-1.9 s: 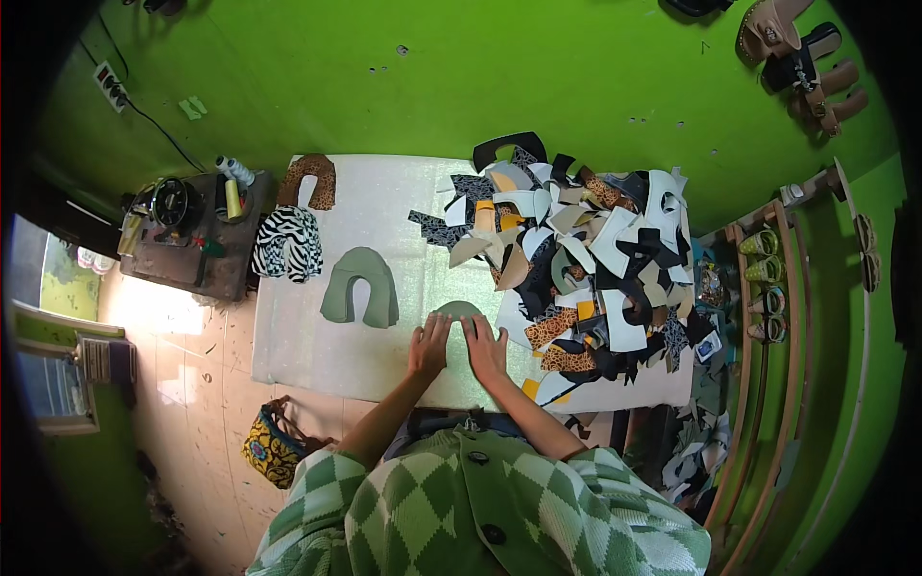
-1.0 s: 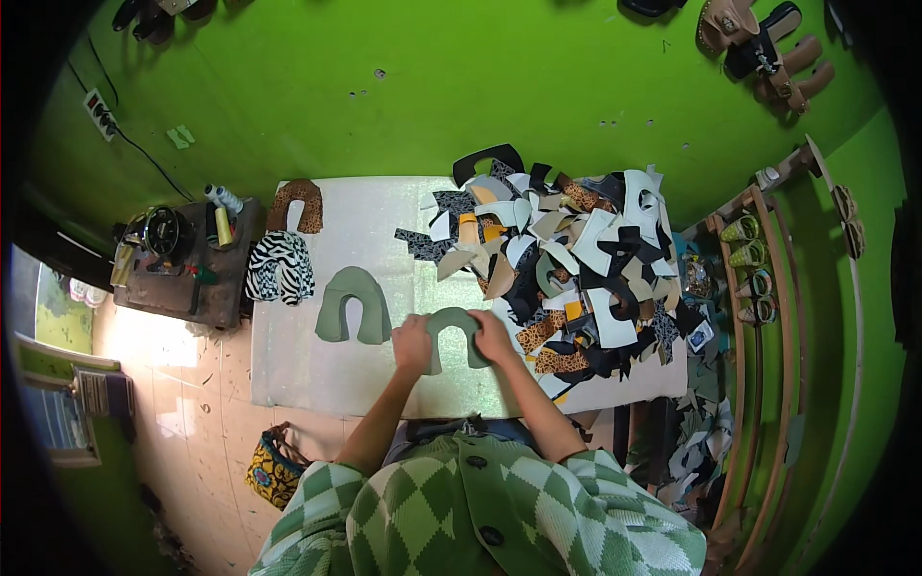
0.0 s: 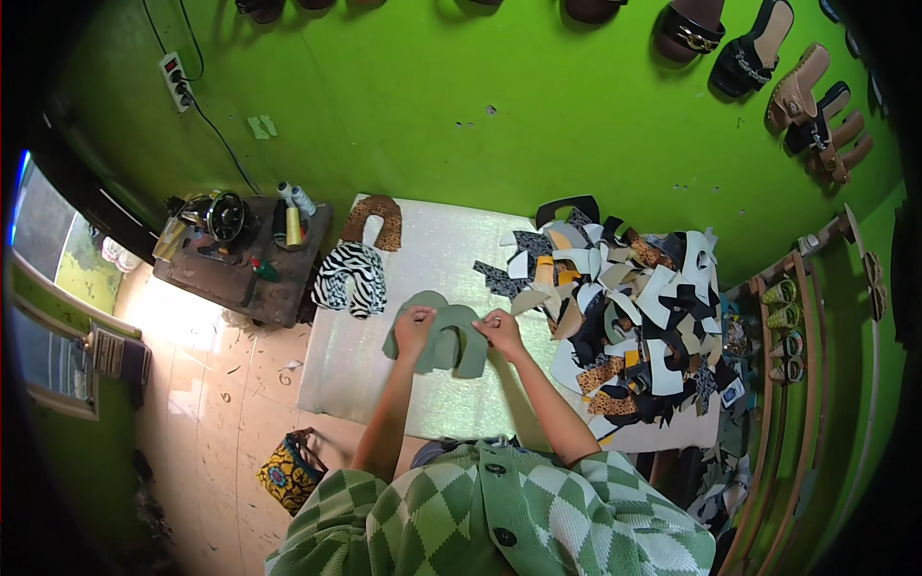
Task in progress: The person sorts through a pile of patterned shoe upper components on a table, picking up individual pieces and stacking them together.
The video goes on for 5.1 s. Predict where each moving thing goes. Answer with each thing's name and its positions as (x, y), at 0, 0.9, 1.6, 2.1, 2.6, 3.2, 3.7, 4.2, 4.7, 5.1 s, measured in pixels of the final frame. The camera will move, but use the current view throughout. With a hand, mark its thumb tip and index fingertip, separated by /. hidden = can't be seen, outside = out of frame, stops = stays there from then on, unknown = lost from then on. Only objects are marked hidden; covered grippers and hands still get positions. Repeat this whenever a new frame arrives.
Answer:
green U-shaped upper with rounded cap: (457, 318) (428, 307) stops
green U-shaped upper piece: (611, 320) (611, 320) (611, 320) (611, 320) (611, 320) (610, 314) (548, 350) (527, 342) (506, 343) (524, 344)
left hand: (434, 311)/(428, 311) (406, 309)/(402, 304) (423, 341)/(420, 311) (424, 347)/(421, 316) (416, 338)/(416, 306) (470, 350)/(470, 325) (531, 351)/(533, 343) (495, 357)/(500, 348) (510, 368)/(501, 363) (538, 361)/(533, 349)
right hand: (473, 324)/(482, 321) (451, 319)/(450, 313) (430, 340)/(431, 312) (430, 345)/(431, 316) (429, 331)/(426, 310) (603, 333)/(615, 317) (546, 361)/(543, 342) (546, 355)/(538, 335) (544, 375)/(552, 348) (563, 358)/(567, 344)

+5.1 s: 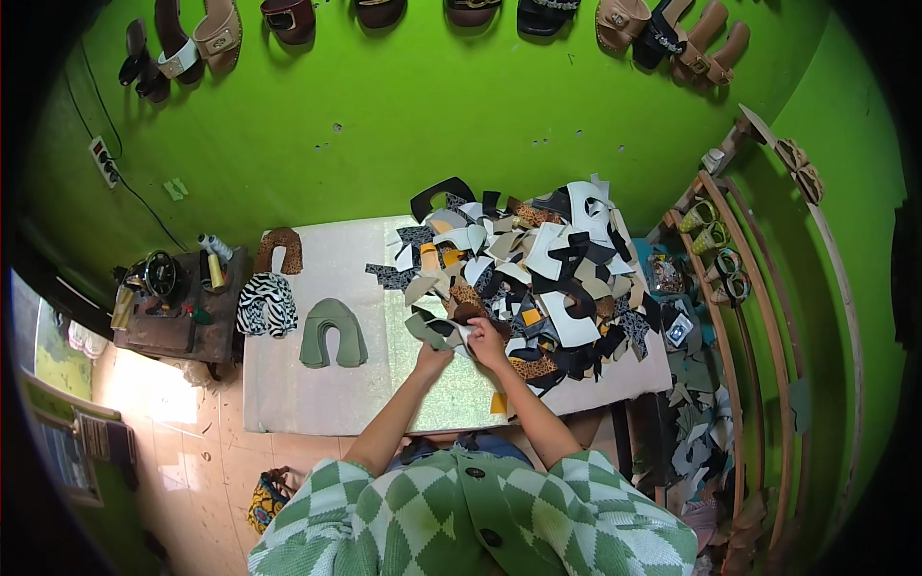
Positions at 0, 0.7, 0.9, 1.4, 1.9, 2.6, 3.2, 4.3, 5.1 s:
green U-shaped upper piece: (426, 330) (389, 296) (419, 325) (404, 355) (406, 354) (422, 351) stops
left hand: (448, 344)/(442, 335) (400, 306)/(400, 308) (415, 331)/(412, 334) (395, 366)/(395, 357) (392, 382)/(392, 356) (410, 339)/(407, 324) (421, 307)/(421, 288) (417, 307)/(413, 290) (404, 343)/(398, 327)
right hand: (469, 335)/(469, 320) (509, 308)/(510, 292) (449, 321)/(439, 290) (429, 354)/(423, 348) (443, 364)/(434, 348) (459, 274)/(455, 254) (464, 266)/(456, 259) (495, 210)/(490, 210) (478, 258)/(472, 239)

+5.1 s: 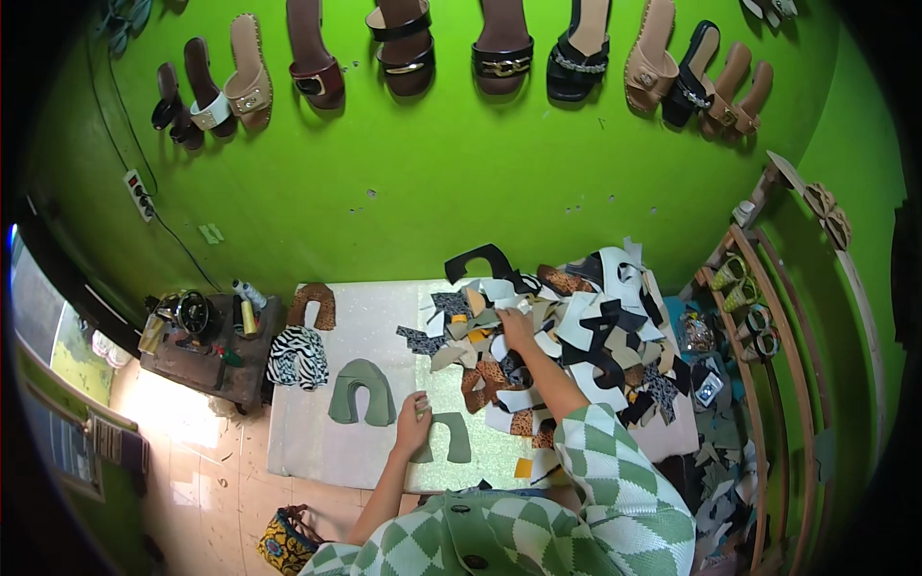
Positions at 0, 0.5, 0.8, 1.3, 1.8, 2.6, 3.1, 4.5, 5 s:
small green rounded toe piece: hidden hidden hidden hidden hidden (538, 294) (443, 375) (434, 408) (433, 411)
left hand: (429, 410)/(424, 394) (448, 378)/(440, 355) (496, 383)/(489, 344) (477, 389)/(487, 374) (521, 321)/(523, 302) (506, 330)/(506, 312) (446, 384)/(445, 374) (419, 420)/(409, 415) (417, 421)/(404, 416)
right hand: (505, 327)/(499, 308) (497, 278)/(495, 261) (544, 349)/(544, 310) (563, 372)/(559, 362) (557, 304)/(552, 301) (541, 302)/(546, 299) (466, 375)/(463, 357) (453, 414)/(460, 412) (452, 416)/(460, 415)

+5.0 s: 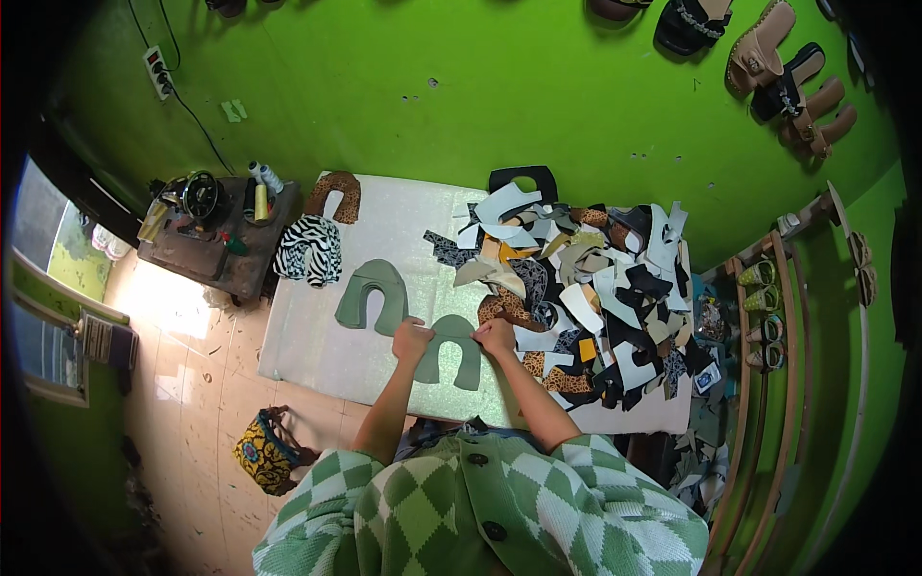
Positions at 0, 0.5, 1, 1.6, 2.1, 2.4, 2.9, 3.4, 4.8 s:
green U-shaped upper piece: (452, 337) (452, 337) (452, 337) (452, 337) (452, 337) (453, 336) (454, 337) (452, 336) (382, 288)
small green rounded toe piece: (452, 325) (451, 326) (452, 325) (452, 325) (452, 325) (455, 326) (457, 325) (453, 326) (388, 278)
left hand: (433, 333)/(420, 324) (432, 335)/(423, 323) (432, 356)/(438, 336) (445, 355)/(444, 333) (448, 363)/(446, 337) (440, 347)/(439, 332) (435, 335)/(427, 326) (432, 335)/(424, 333) (365, 287)/(364, 283)
right hand: (470, 335)/(479, 335) (471, 335)/(480, 335) (467, 352)/(456, 333) (464, 355)/(457, 335) (464, 357)/(458, 337) (479, 346)/(474, 333) (476, 338)/(485, 336) (474, 336)/(480, 338) (408, 291)/(416, 289)

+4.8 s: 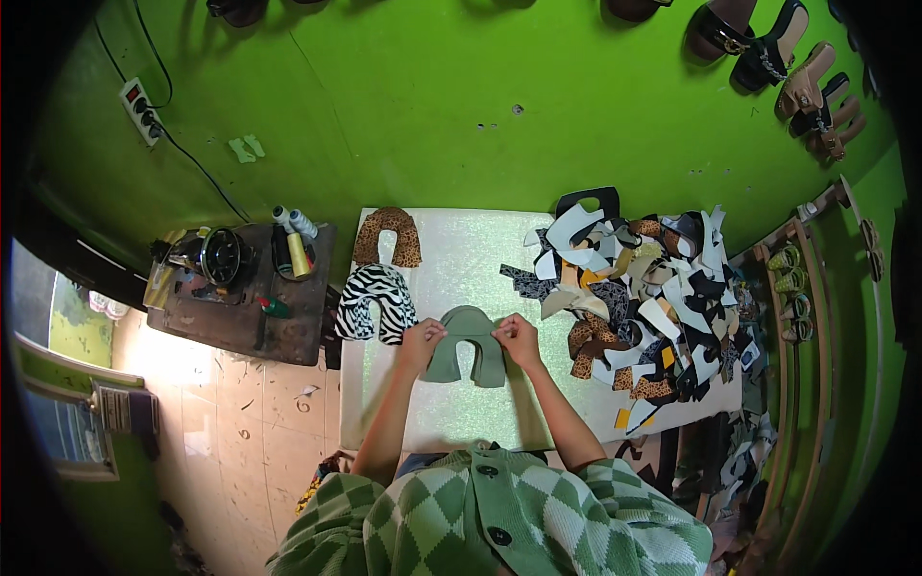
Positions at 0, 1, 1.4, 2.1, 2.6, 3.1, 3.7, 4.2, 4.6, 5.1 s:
green U-shaped upper piece: hidden hidden hidden hidden hidden hidden hidden (647, 267) (637, 240) (593, 266)
large white upper piece: (706, 364) (706, 364) (706, 364) (706, 364) (706, 364) (706, 364) (706, 364) (731, 309) (739, 305) (753, 299)
left hand: (445, 335)/(441, 331) (457, 352)/(453, 324) (461, 352)/(453, 321) (464, 356)/(454, 323) (457, 348)/(449, 317) (510, 354)/(519, 338) (615, 323)/(617, 311) (650, 270)/(648, 253) (646, 225)/(644, 229) (599, 268)/(595, 265)
right hand: (492, 332)/(500, 328) (475, 353)/(471, 327) (467, 354)/(469, 323) (466, 356)/(470, 326) (488, 347)/(481, 322) (601, 358)/(608, 337) (662, 320)/(666, 310) (738, 305)/(734, 305) (749, 302)/(745, 300) (764, 301)/(760, 297)

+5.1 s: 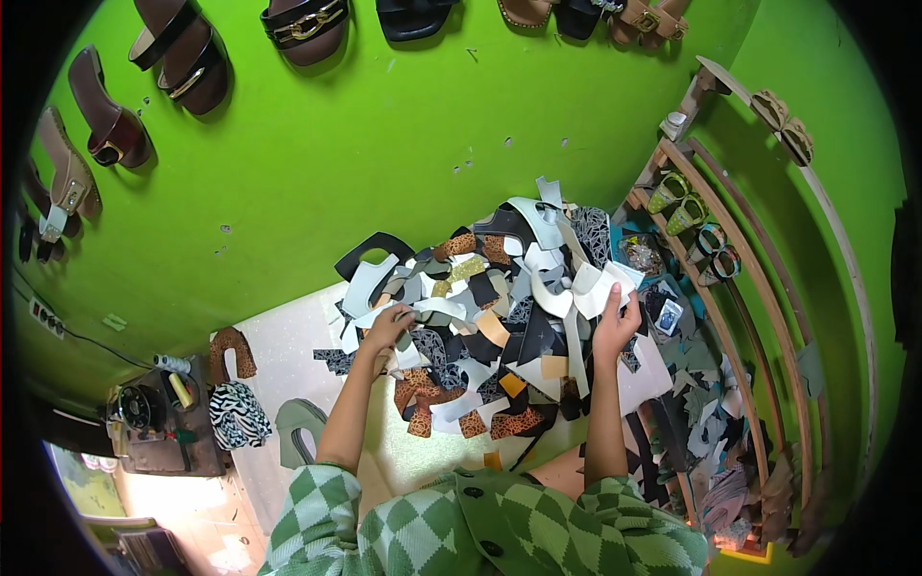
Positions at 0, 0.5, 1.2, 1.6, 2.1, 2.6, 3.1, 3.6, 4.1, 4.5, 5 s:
green U-shaped upper piece: (408, 315) (396, 292) (392, 334) (369, 337) (385, 359) (378, 374) (359, 390) (415, 418) (420, 442) (429, 449) (430, 458)
large white upper piece: (604, 287) (472, 371) (478, 386) stops
bunch of black and beige upper pieces: hidden hidden (502, 274) (482, 259) (469, 252) hidden hidden hidden hidden hidden hidden
olive green curved upper piece: hidden hidden hidden hidden hidden (427, 263) (431, 343) (419, 365) stops
left hand: (413, 316)/(412, 313) (374, 290)/(380, 291) (383, 327)/(395, 328) (367, 331)/(384, 330) (371, 349)/(388, 347) (361, 368)/(376, 366) (345, 391)/(359, 386) (391, 414)/(404, 407) (396, 442)/(400, 431) (402, 469)/(395, 449) (514, 418)/(525, 400)
right hand: (617, 285)/(614, 280) (489, 400)/(483, 392) (497, 276)/(491, 272) (497, 243)/(497, 242) (502, 217)/(497, 215) (446, 259)/(442, 252) (460, 368)/(457, 330) (459, 384)/(434, 378) (445, 451)/(443, 438) (500, 456)/(499, 439) (592, 370)/(599, 352)

